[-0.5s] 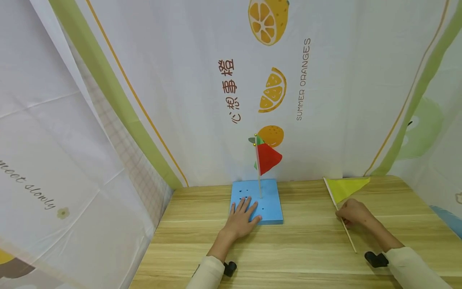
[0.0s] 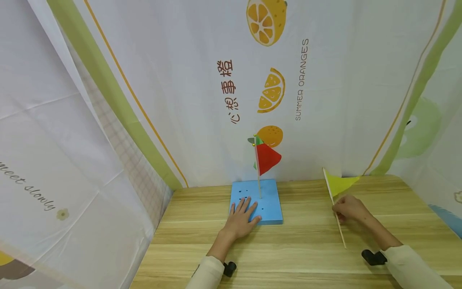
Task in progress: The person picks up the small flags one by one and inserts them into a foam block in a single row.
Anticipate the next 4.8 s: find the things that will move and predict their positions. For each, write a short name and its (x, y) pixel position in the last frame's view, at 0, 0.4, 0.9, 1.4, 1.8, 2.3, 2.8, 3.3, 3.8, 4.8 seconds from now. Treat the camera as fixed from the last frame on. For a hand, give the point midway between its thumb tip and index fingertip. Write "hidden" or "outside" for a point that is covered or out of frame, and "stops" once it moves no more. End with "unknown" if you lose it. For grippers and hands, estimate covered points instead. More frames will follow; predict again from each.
yellow triangular flag on a stick: (335, 190) (331, 181) (330, 172) (330, 165) (326, 161) (323, 159) (313, 156) (302, 158) (296, 158) (282, 158)
right hand: (335, 214) (328, 206) (324, 199) (323, 194) (320, 190) (315, 186) (305, 182) (295, 179) (289, 179) (276, 178)

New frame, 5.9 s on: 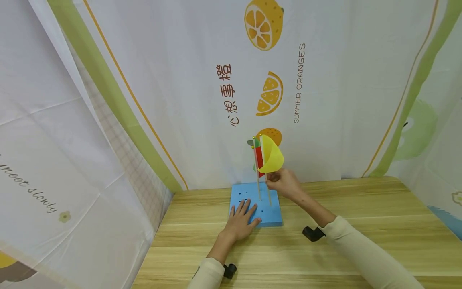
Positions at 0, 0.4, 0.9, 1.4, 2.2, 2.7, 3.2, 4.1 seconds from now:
yellow triangular flag on a stick: (269, 161) (266, 164) (263, 166) (261, 170) (261, 176) stops
right hand: (264, 182) (260, 184) (257, 186) (256, 189) (255, 193) stops

